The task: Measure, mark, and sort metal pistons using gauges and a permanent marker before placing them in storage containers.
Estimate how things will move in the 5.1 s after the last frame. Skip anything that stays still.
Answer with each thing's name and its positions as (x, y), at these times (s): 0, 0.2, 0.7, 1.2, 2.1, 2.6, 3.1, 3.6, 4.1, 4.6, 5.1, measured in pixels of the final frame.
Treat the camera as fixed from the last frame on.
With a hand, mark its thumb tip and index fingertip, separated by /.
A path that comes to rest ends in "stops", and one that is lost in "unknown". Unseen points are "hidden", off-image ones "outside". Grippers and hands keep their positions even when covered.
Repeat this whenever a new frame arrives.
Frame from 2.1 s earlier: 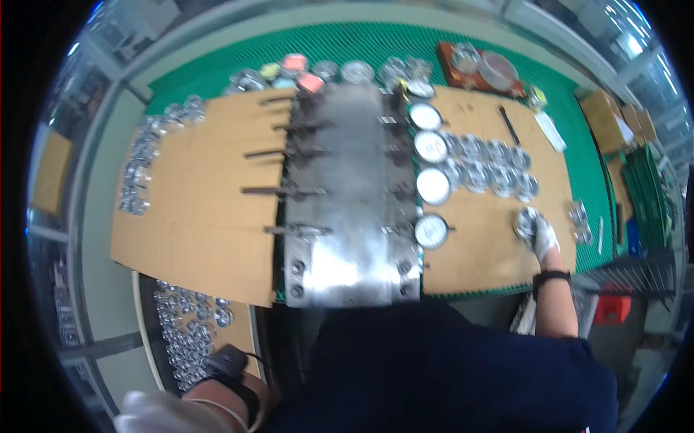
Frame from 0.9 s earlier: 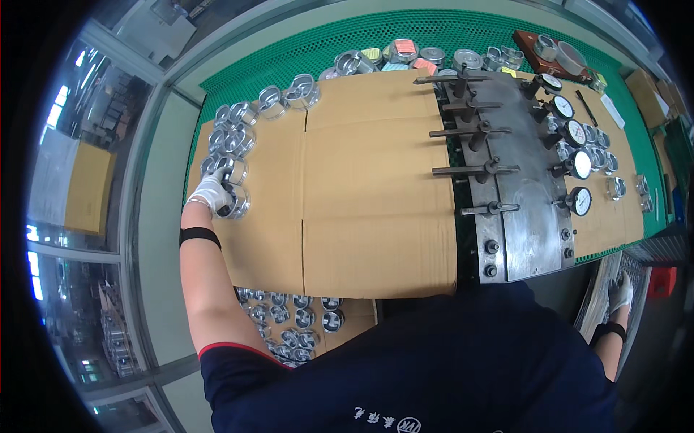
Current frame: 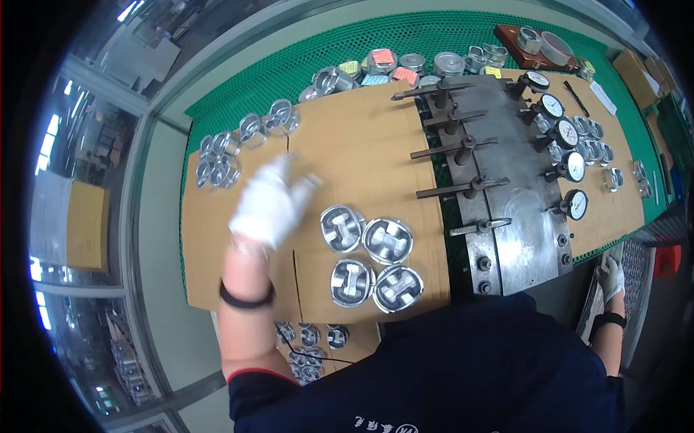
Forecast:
silver metal piston: (253, 130) (255, 122) (286, 147) (335, 186) stops
silver metal piston: (282, 117) (279, 120) (301, 129) (379, 176) stops
silver metal piston: hidden hidden hidden hidden (258, 240) (254, 288) (554, 266) (541, 232) (538, 214) (535, 213) (612, 224)
silver metal piston: hidden hidden hidden hidden (234, 197) (259, 222) stops
silver metal piston: hidden hidden hidden hidden (262, 201) (294, 224) stops
left hand: (313, 182)/(293, 159) (260, 131)/(268, 110) (299, 130)/(287, 127) (275, 131)/(265, 120) (253, 223)/(248, 205) (242, 266)/(223, 255) (540, 285)/(531, 220) (524, 251)/(543, 199) (520, 234)/(540, 184) (519, 231)/(535, 182) (507, 271)/(509, 237)
right hand: (608, 259)/(609, 255) (599, 286)/(602, 280) (581, 300)/(588, 288) (584, 303)/(591, 289) (604, 246)/(605, 235) (616, 184)/(607, 171) (539, 292)/(543, 213) (552, 265)/(549, 216) (541, 271)/(536, 219) (541, 268)/(538, 214) (604, 227)/(600, 212)

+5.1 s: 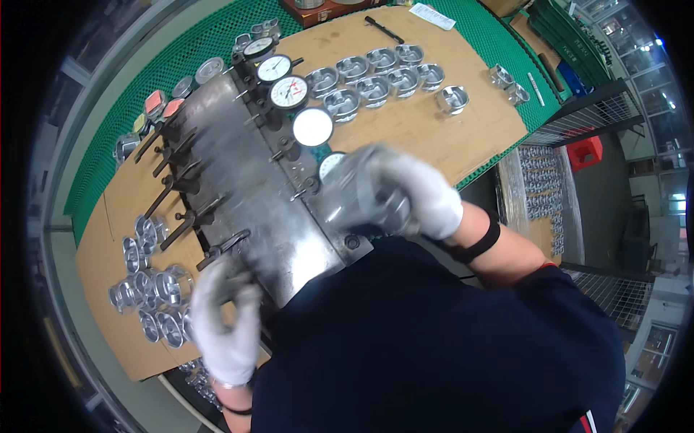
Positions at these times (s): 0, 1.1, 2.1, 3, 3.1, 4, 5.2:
silver metal piston: (172, 285) (172, 285) (172, 285) (172, 285) (172, 285) (172, 285) (293, 254)
silver metal piston: hidden (198, 326) (278, 241) hidden hidden (417, 132) (392, 116)
silver metal piston: (360, 193) (419, 107) stops
left hand: (246, 294)/(225, 262) (209, 316)/(199, 326) (291, 257)/(257, 209) unknown
right hand: (369, 193)/(358, 174) (435, 103)/(434, 99) (312, 269)/(291, 200) (307, 266)/(305, 199) (306, 266)/(304, 199) (433, 109)/(409, 108) (293, 294)/(250, 224)

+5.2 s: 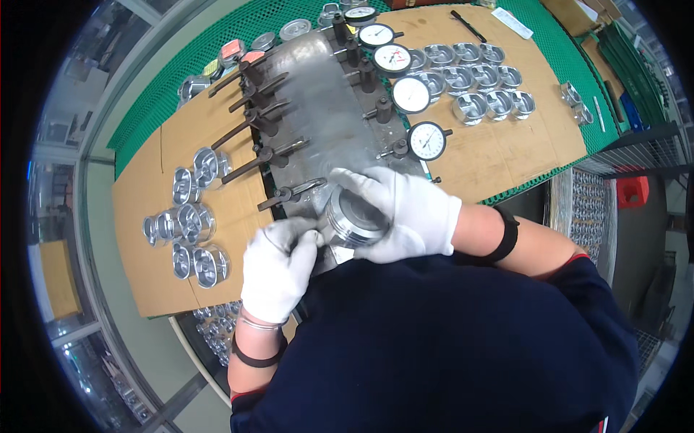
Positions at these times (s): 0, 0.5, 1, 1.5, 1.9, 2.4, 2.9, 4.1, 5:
silver metal piston: (355, 216) (354, 180) (351, 166) (349, 164) (461, 179) (442, 129) hidden (443, 114) (443, 114)
silver metal piston: (210, 265) (210, 265) (210, 265) (210, 265) (210, 265) (209, 260) (264, 241) (353, 164) (495, 149)
left hand: (316, 237)/(314, 229) (360, 197)/(336, 141) (356, 185)/(335, 127) (355, 184)/(335, 125) (302, 234)/(300, 195) (225, 249)/(209, 252) (228, 233)/(238, 234) (357, 189)/(341, 126) (243, 213)/(219, 182)
right hand: (360, 249)/(336, 168) (387, 235)/(380, 183) (379, 227)/(381, 164) (379, 228)/(381, 165) (468, 192)/(458, 159) (448, 125)/(453, 124) (457, 133)/(453, 102) (379, 225)/(384, 167) (505, 146)/(489, 144)

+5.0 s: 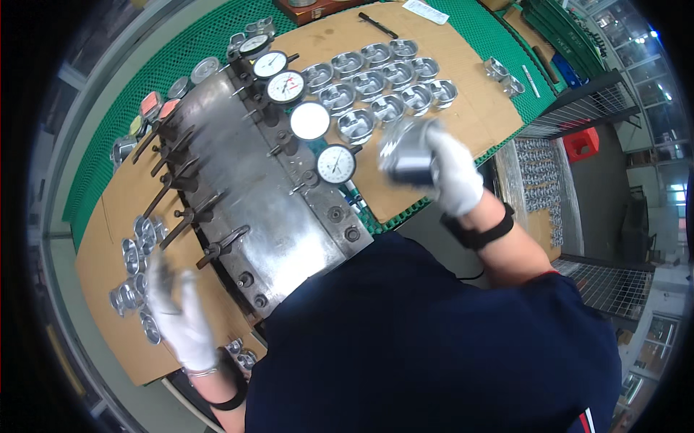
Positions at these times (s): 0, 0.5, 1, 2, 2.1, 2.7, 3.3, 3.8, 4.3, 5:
silver metal piston: (159, 292) (162, 293) (280, 262) (267, 207) (267, 207) (273, 213) (434, 136) (430, 131) stops
silver metal piston: (409, 154) (458, 121) stops
silver metal piston: (151, 327) (151, 327) (151, 327) (151, 327) (151, 327) (151, 327) (157, 320) (218, 287) (277, 236) (269, 206)
left hand: (184, 277)/(157, 253) (172, 310)/(156, 296) (245, 278)/(256, 266) (282, 222)/(249, 172) (282, 222)/(249, 173) (283, 233)/(253, 188) (167, 308)/(149, 311) (196, 308)/(195, 293) (294, 252)/(260, 203) (276, 225)/(245, 174)
right hand: (419, 147)/(403, 148) (469, 126)/(474, 124) (299, 298)/(257, 211) (309, 260)/(302, 198) (309, 260)/(302, 198) (311, 264)/(300, 201) (441, 128)/(441, 129) (335, 243)/(309, 179) (310, 251)/(287, 195) (308, 260)/(305, 199)

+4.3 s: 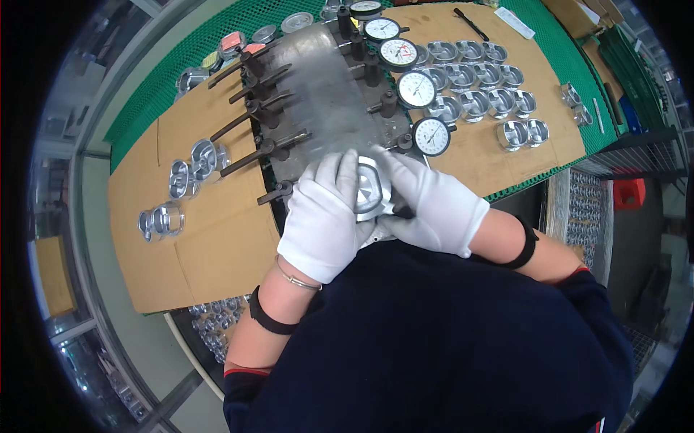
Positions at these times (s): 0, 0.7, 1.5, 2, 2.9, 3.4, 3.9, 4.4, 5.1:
silver metal piston: (363, 187) (357, 158) (356, 156) (514, 148) (490, 143) stops
silver metal piston: (146, 224) (146, 224) (146, 224) (146, 224) (202, 248) (364, 195) (361, 163) (358, 157) (368, 169)
left hand: (367, 212)/(352, 151) (354, 180)/(342, 120) (358, 180)/(340, 118) (197, 208)/(181, 183) (198, 232)/(178, 219) (336, 219)/(319, 170) (363, 181)/(346, 125) (360, 179)/(339, 121) (362, 186)/(348, 141)
right hand: (388, 212)/(381, 151) (384, 221)/(388, 164) (382, 223)/(388, 157) (530, 138)/(502, 141) (522, 132)/(524, 117) (373, 226)/(357, 151) (384, 225)/(385, 162) (383, 219)/(385, 158) (392, 218)/(388, 165)

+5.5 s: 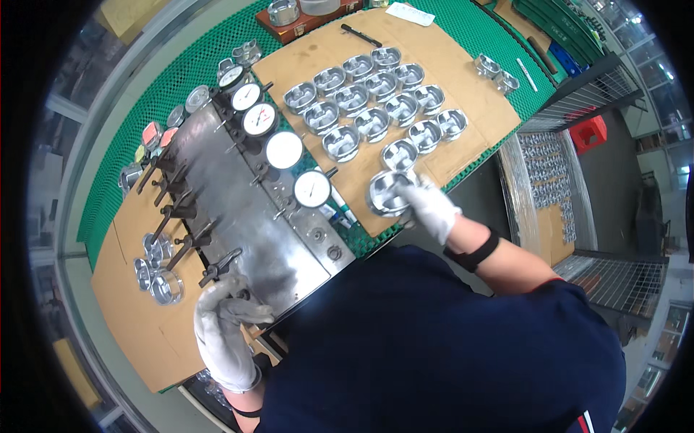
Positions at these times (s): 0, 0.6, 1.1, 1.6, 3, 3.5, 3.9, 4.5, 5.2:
silver metal piston: (389, 193) (364, 178) stops
white marker pen: (527, 75) (527, 75) (529, 76) (539, 78) (466, 115) (442, 62) (426, 71) (416, 45) (399, 26)
left hand: (203, 315)/(230, 279) (321, 272)/(339, 265) (412, 198)/(413, 203) (490, 145)/(474, 147) (382, 202)/(380, 216) stops
right hand: (394, 186)/(392, 184) (418, 188)/(412, 173) (532, 90)/(533, 91) (524, 82)/(522, 88) (447, 128)/(452, 125) (424, 73)/(426, 77) (412, 84)/(415, 82) (400, 54)/(408, 60) (385, 28)/(389, 37)

